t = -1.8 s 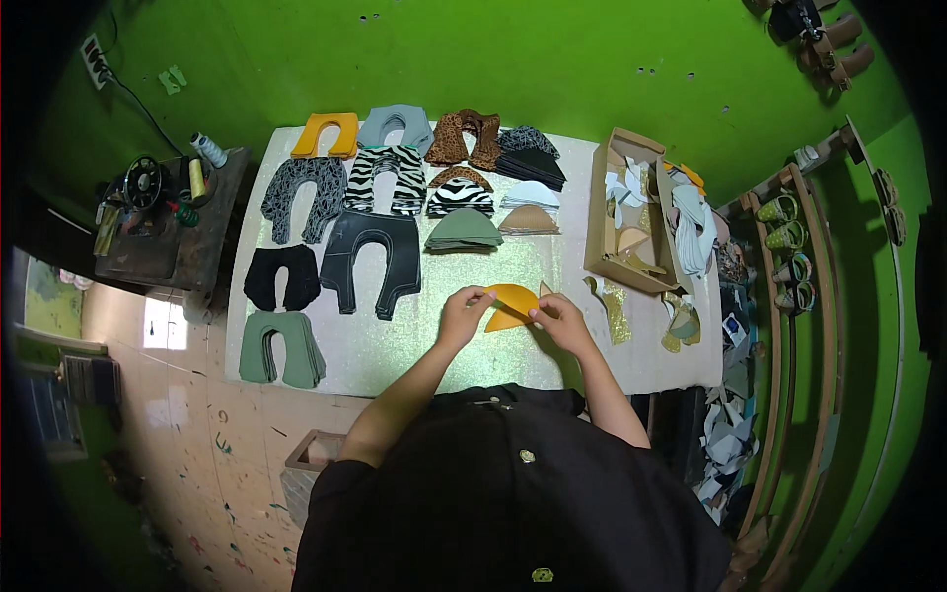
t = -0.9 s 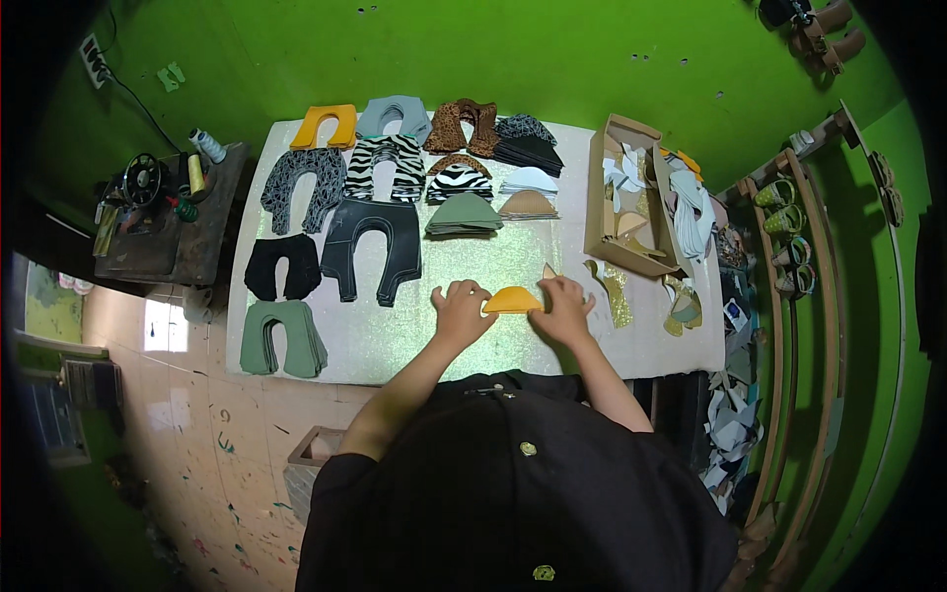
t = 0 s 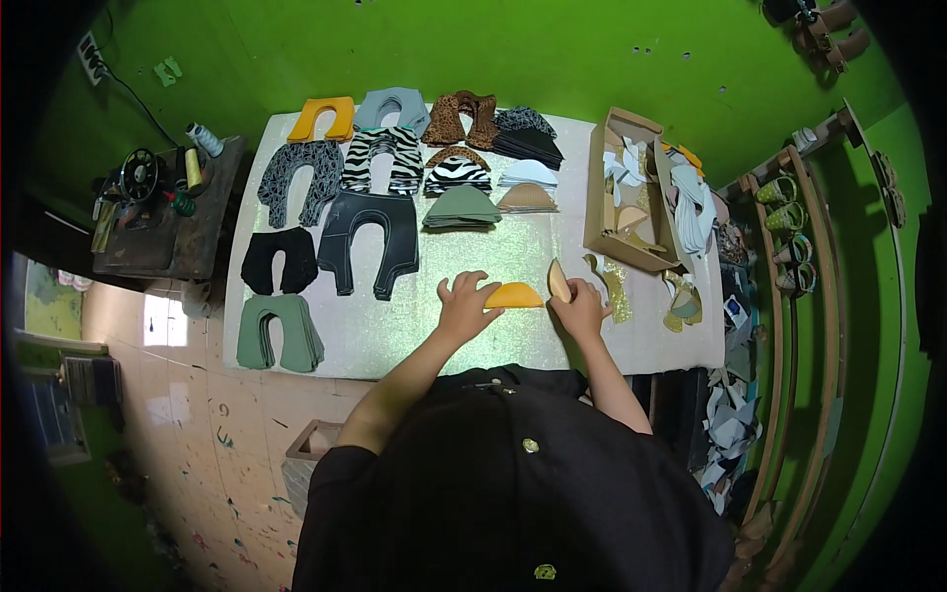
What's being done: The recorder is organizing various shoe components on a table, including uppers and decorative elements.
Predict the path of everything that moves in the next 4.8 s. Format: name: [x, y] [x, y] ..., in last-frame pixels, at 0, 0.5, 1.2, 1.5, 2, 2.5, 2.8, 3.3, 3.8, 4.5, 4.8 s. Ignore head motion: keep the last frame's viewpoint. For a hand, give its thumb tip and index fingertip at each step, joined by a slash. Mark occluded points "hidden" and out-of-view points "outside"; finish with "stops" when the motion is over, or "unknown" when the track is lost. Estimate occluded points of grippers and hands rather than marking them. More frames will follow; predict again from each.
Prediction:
yellow half-moon piece with tan back: [558, 281] [548, 285] [517, 293] hidden hidden hidden hidden hidden hidden hidden hidden
yellow half-moon piece with tan back: hidden [570, 275] [570, 275] [567, 281] [577, 281] [521, 290] [515, 292] hidden hidden hidden hidden
left hand: [500, 315]/[497, 283] [517, 301]/[515, 266] [498, 295]/[489, 295] [497, 296]/[491, 282] [507, 293]/[506, 272] [518, 296]/[514, 286] [505, 297]/[500, 290] [501, 311]/[496, 289] [501, 310]/[495, 290] [496, 304]/[503, 288] [508, 306]/[507, 283]
right hand: [555, 301]/[569, 287] [550, 299]/[552, 286] [530, 304]/[543, 308] [551, 300]/[569, 285] [577, 298]/[580, 294] [544, 295]/[544, 294] [534, 298]/[539, 303] [516, 313]/[527, 286] [519, 307]/[527, 293] [523, 309]/[524, 286] [533, 310]/[548, 285]

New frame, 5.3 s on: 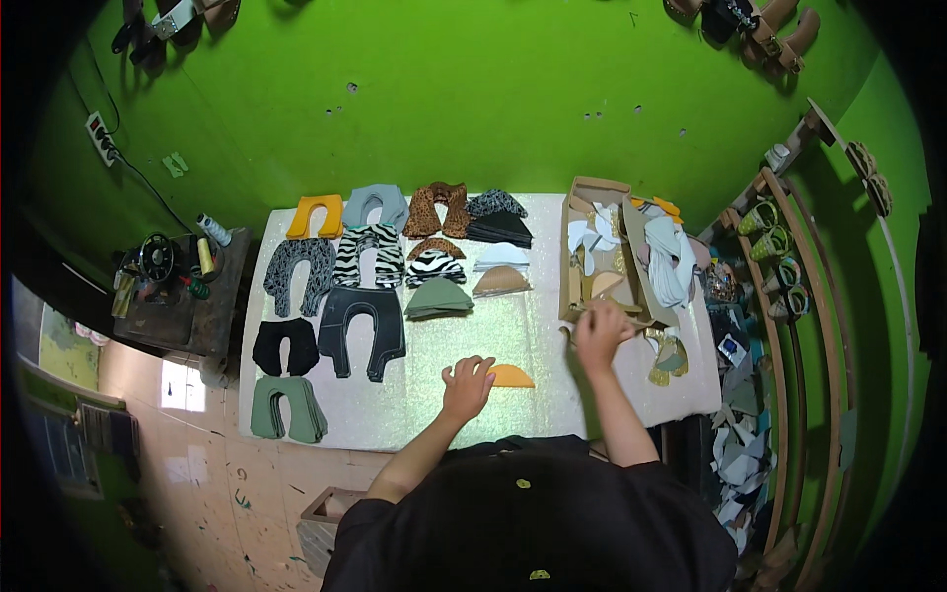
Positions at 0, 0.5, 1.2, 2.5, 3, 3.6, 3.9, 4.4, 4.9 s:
yellow half-moon piece: hidden hidden [607, 272] [498, 374] hidden hidden hidden hidden hidden
yellow half-moon piece: hidden hidden hidden hidden hidden hidden [571, 218] [547, 303] [504, 358]
left hand: [493, 380]/[489, 362] [489, 377]/[475, 355] [458, 368]/[436, 353] [482, 383]/[472, 386] [504, 389]/[501, 381] [569, 339]/[576, 314] [569, 343]/[578, 320] [528, 335]/[539, 339] [493, 364]/[498, 378]
right hand: [583, 321]/[587, 308] [602, 296]/[598, 281] [614, 278]/[614, 275] [520, 387]/[525, 388] [522, 384]/[519, 377] [583, 225]/[583, 213] [578, 224]/[578, 214] [559, 312]/[559, 308] [526, 373]/[530, 357]

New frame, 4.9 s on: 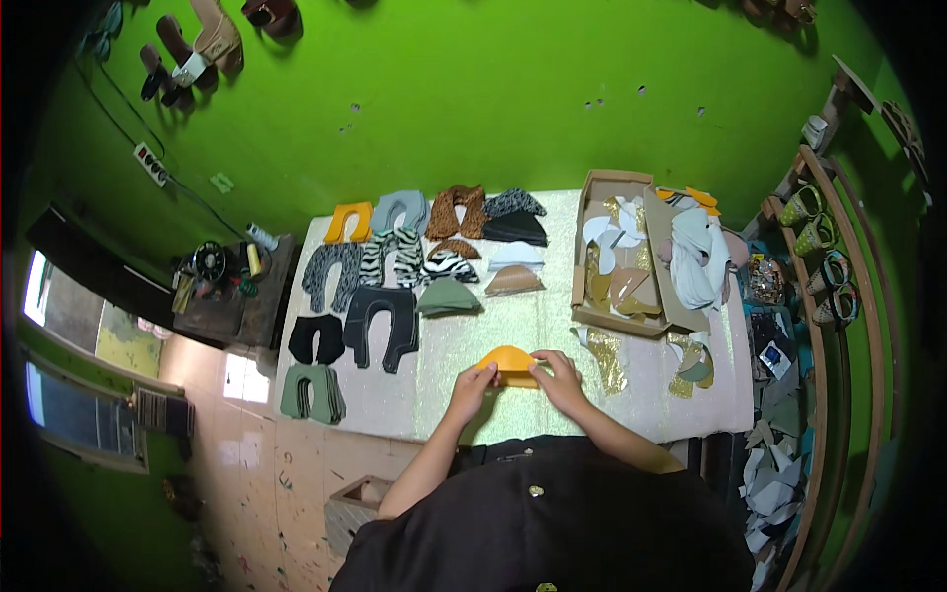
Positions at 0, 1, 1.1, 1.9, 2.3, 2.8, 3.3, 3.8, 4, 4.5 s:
bunch of yellow half-moon pieces: [707, 206] [707, 206] [707, 206] [707, 206] [707, 206] [707, 206] [716, 220] [661, 275] stops
left hand: [492, 364]/[500, 378] [490, 385]/[481, 377] [490, 385]/[482, 377] [565, 379]/[566, 347] [639, 337]/[640, 309] [635, 309]/[633, 291] [639, 298]/[636, 279] [655, 280]/[651, 285] stops
right hand: [528, 375]/[535, 358] [525, 388]/[531, 376] [524, 388]/[531, 375] [608, 399]/[619, 386] [729, 290]/[734, 281] [710, 245]/[709, 241] [725, 232]/[721, 220] [690, 216]/[689, 199] [690, 223]/[698, 197] [694, 218]/[696, 213]

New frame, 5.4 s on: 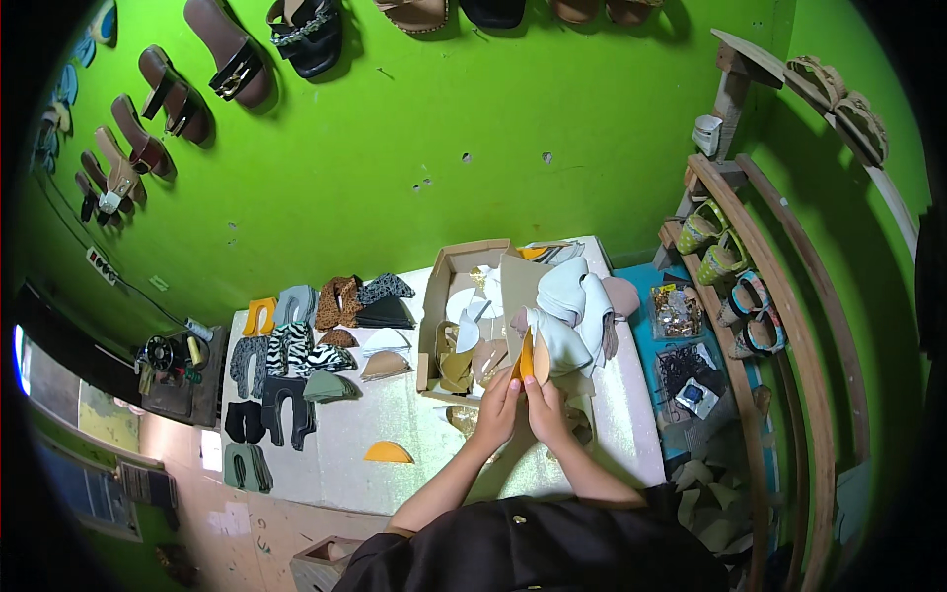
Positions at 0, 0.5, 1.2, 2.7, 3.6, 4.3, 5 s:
bunch of yellow half-moon pieces: [525, 357] [513, 383] [515, 389] [518, 380] [521, 378] [478, 439] [460, 468]
yellow half-moon piece with tan back: [540, 357] [523, 373] hidden hidden hidden hidden hidden
small bunch of yellow half-moon pieces: [531, 253] [531, 253] [531, 253] [544, 232] [541, 254] [551, 359] [429, 478]
left hand: [516, 381]/[524, 368] [517, 417]/[511, 380] [508, 429]/[508, 399] [495, 393]/[492, 388] [497, 392]/[495, 385] [458, 450]/[457, 444] [418, 477]/[431, 475]
right hand: [526, 379]/[522, 373] [521, 392]/[503, 397] [520, 402]/[510, 411] [562, 242]/[559, 241] [545, 269]/[552, 270] [548, 382]/[542, 376] [433, 495]/[430, 489]

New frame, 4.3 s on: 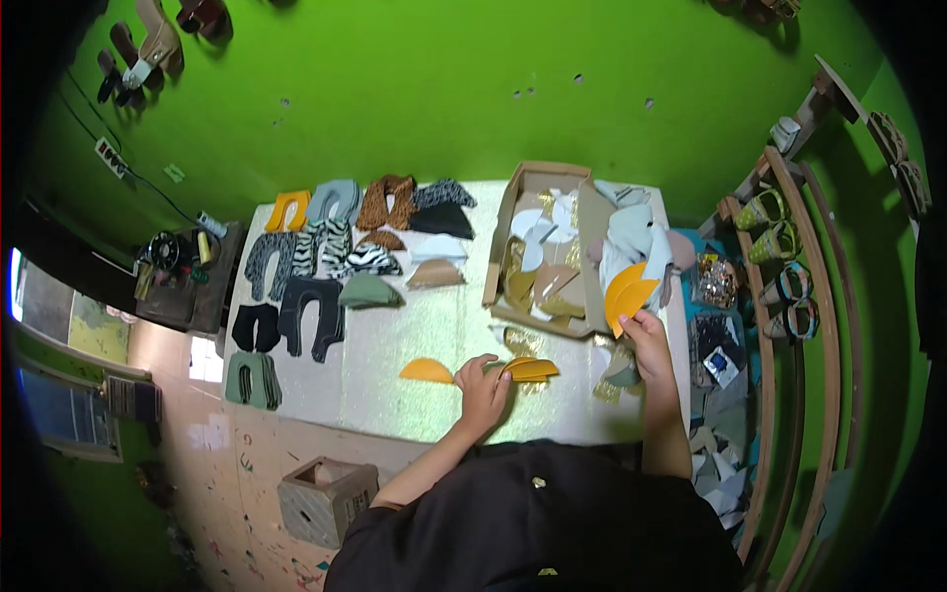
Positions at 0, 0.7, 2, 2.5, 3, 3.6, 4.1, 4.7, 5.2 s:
stack of yellow half-moon pieces: [426, 370] [426, 370] [426, 370] [426, 370] [426, 370] [434, 371] [435, 381] [440, 395] [436, 397]
bunch of yellow half-moon pieces: [530, 369] [508, 399] [489, 413] [455, 411] [454, 407] [439, 364] hidden hidden hidden
small bunch of yellow half-moon pieces: [627, 296] [458, 419] hidden hidden hidden hidden hidden hidden hidden
left hand: [509, 378]/[507, 372] [464, 403]/[475, 402] [472, 415]/[478, 408] [449, 419]/[450, 405] [447, 413]/[447, 403] [433, 368]/[424, 353] [435, 386]/[432, 371] [444, 400]/[443, 384] [431, 401]/[433, 387]
right hand: [618, 319]/[610, 313] [477, 425]/[472, 418] [502, 427]/[503, 411] [468, 420]/[469, 405] [461, 414]/[465, 401] [451, 373]/[464, 359] [451, 383]/[454, 370] [462, 401]/[455, 385] [460, 400]/[456, 386]

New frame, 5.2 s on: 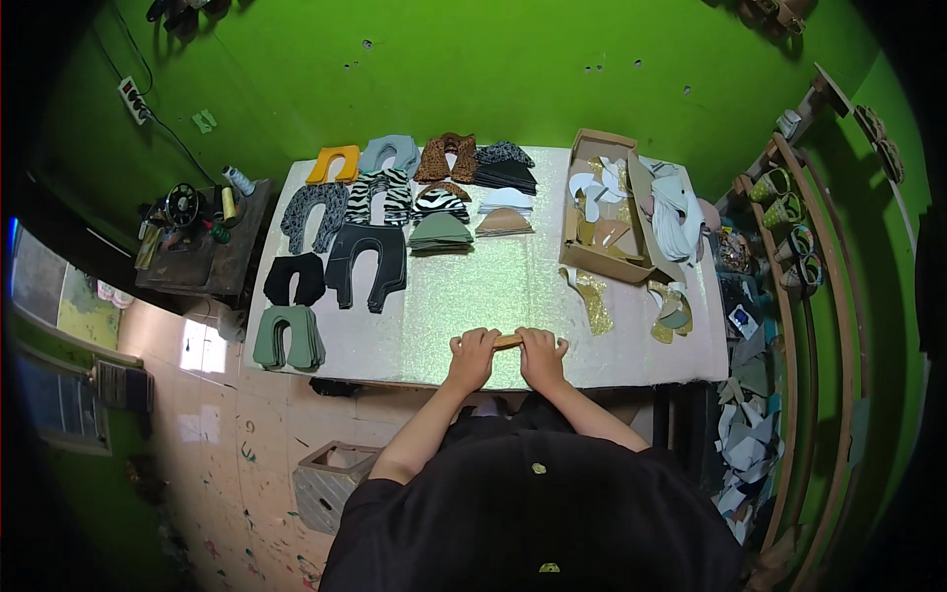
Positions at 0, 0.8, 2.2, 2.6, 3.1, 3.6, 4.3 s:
stack of yellow half-moon pieces: [507, 340] [503, 261] [504, 250] stops
gold glitter shoe pieces: hidden [590, 230] [590, 230] [590, 230] [590, 230] [573, 212] [589, 187]
left hand: [495, 349]/[497, 334] [493, 271]/[478, 271] [512, 301]/[500, 276] [571, 301]/[571, 273] [574, 297]/[580, 269] [573, 304]/[579, 282] [574, 302]/[579, 279]
right hand: [524, 347]/[521, 333] [522, 273]/[524, 269] [534, 314]/[537, 298] [608, 317]/[613, 305] [624, 257]/[624, 243] [575, 252]/[566, 224] [571, 263]/[560, 239]

